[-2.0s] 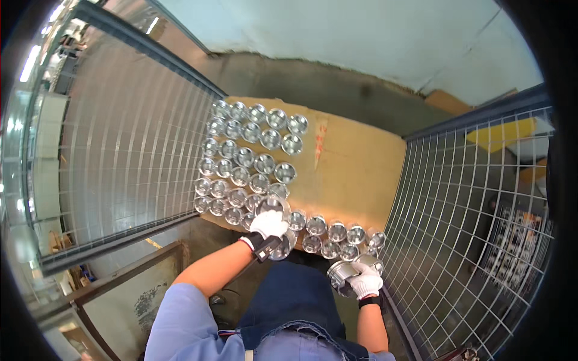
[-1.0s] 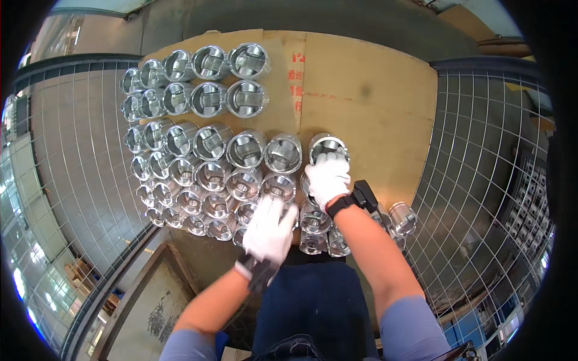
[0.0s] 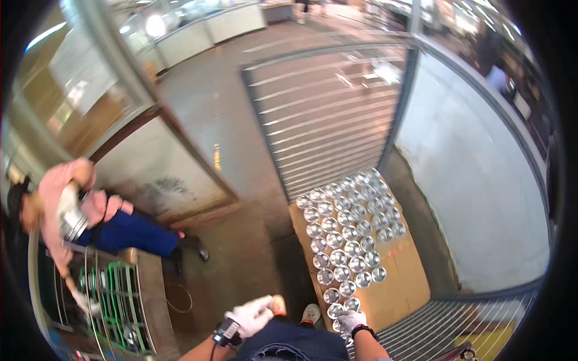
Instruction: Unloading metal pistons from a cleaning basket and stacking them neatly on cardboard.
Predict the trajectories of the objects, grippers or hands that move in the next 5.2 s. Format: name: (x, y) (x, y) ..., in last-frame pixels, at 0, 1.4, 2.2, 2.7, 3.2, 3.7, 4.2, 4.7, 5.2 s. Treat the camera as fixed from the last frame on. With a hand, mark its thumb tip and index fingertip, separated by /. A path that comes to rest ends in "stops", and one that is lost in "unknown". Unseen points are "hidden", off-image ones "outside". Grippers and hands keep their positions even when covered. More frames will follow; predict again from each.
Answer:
silver metal piston: hidden hidden (111, 309) (101, 294) (118, 298) (95, 308) stops
left hand: (271, 316)/(270, 301) (80, 358)/(74, 351) (105, 303)/(104, 303) (91, 291)/(94, 289) (106, 309)/(107, 306) (76, 319)/(74, 313) outside unknown
right hand: (344, 322)/(343, 317) (108, 332)/(98, 322) outside (93, 342)/(93, 335) (85, 331)/(83, 323) (94, 334)/(91, 330) (89, 359)/(86, 356) outside outside

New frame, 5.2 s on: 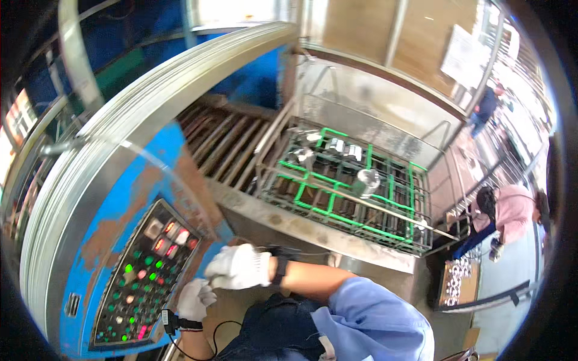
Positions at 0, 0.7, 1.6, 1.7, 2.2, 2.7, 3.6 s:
silver metal piston: (354, 153) (354, 153) (354, 153) (354, 153) (355, 157) (357, 157) (352, 172)
silver metal piston: (420, 229) (420, 229) (420, 229) (420, 229) (420, 229) (420, 229) (433, 208)
left hand: (200, 278)/(207, 276) (345, 148)/(341, 146) (349, 175)/(351, 166) (353, 172)/(353, 167) (350, 167)/(346, 155) (356, 165)/(358, 158) (353, 161)/(345, 171)
right hand: (222, 282)/(217, 271) (396, 228)/(398, 229) (401, 233)/(401, 235) (404, 230)/(404, 230) (402, 230)/(405, 231) (401, 227)/(404, 229) (431, 204)/(437, 211)

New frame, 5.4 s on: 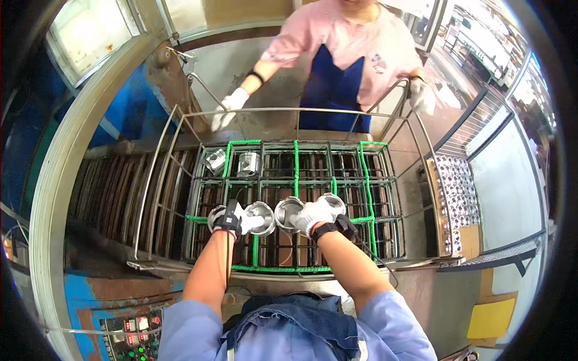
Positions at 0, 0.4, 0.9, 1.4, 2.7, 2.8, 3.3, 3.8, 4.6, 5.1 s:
silver metal piston: (290, 214) (309, 214) (419, 351) outside (487, 239) (487, 229) (480, 219) (473, 241) (462, 254) hidden
silver metal piston: (259, 218) (260, 216) (265, 193) (449, 315) (479, 217) (481, 212) (477, 190) (481, 203) (464, 239) (460, 239)
silver metal piston: (331, 207) (348, 209) (431, 336) outside (490, 245) (491, 236) (484, 228) (477, 248) (466, 253) (465, 250)
silver metal piston: (220, 219) (229, 207) (260, 178) (481, 289) (478, 197) (480, 194) (477, 172) (483, 189) (467, 238) (463, 239)
left hand: (257, 222)/(248, 220) (258, 212)/(251, 205) (245, 182)/(253, 178) (460, 298)/(466, 272) (477, 214)/(473, 207) (478, 210)/(474, 202) (475, 188)/(471, 182) (479, 200)/(477, 198) (463, 243)/(462, 243) (460, 243)/(461, 243)
right hand: (296, 220)/(310, 218) (316, 212)/(324, 212) (425, 342)/(428, 330) outside (485, 241)/(483, 241) (485, 231)/(483, 231) (479, 222)/(477, 223) (473, 243)/(470, 245) (459, 253)/(460, 251) (460, 248)/(463, 245)

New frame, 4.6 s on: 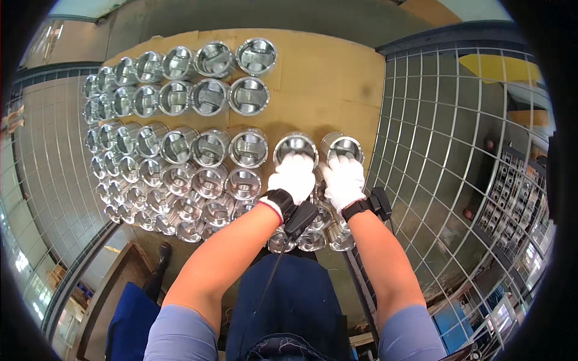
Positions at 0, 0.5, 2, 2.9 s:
silver metal piston: (341, 152) (330, 153) hidden hidden
left hand: (306, 174)/(302, 163) (299, 204)/(301, 182) outside/(266, 357) outside
right hand: (326, 185)/(323, 165) (314, 195)/(311, 172) (275, 348)/(273, 334) (353, 318)/(352, 307)

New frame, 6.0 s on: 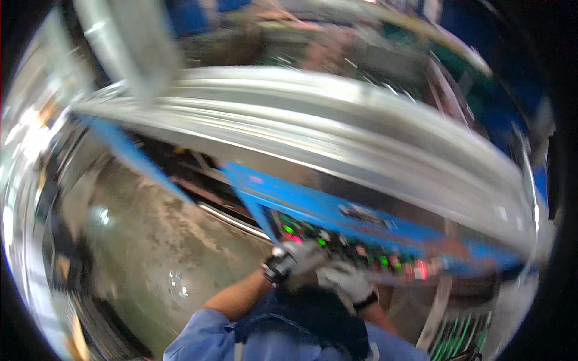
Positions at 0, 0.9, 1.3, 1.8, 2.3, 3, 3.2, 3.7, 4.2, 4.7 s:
left hand: (318, 262)/(315, 255) (349, 262)/(343, 267) (258, 280)/(255, 283) (236, 300)/(240, 307) (231, 313)/(237, 319) (235, 298)/(238, 303) (237, 295)/(240, 299) (243, 291)/(243, 293) (245, 292)/(244, 288) (281, 256)/(277, 246)
right hand: (326, 273)/(324, 274) (385, 267)/(382, 263) (325, 287)/(320, 279) (292, 279)/(289, 267) (269, 273)/(263, 263) (281, 273)/(282, 264) (301, 274)/(297, 263) (290, 277)/(293, 269) (303, 285)/(305, 276) (327, 268)/(317, 261)

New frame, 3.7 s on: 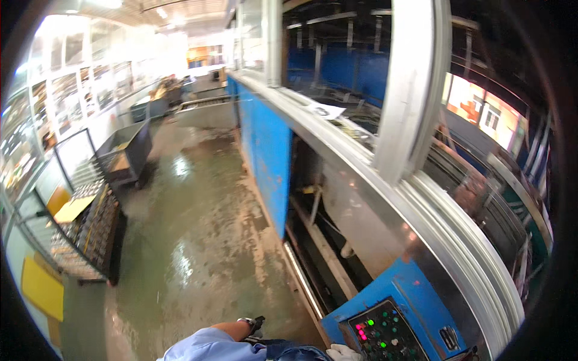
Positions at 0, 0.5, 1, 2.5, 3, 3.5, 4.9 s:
left hand: (260, 330)/(257, 331) (262, 332)/(262, 328) (344, 332)/(343, 323) (373, 331)/(366, 326) (362, 320)/(360, 319) (364, 320)/(363, 316) (356, 320)/(350, 317)
right hand: (329, 350)/(332, 346) outside/(338, 357) (371, 360)/(365, 351) (390, 337)/(393, 330) (386, 334)/(388, 325) stops

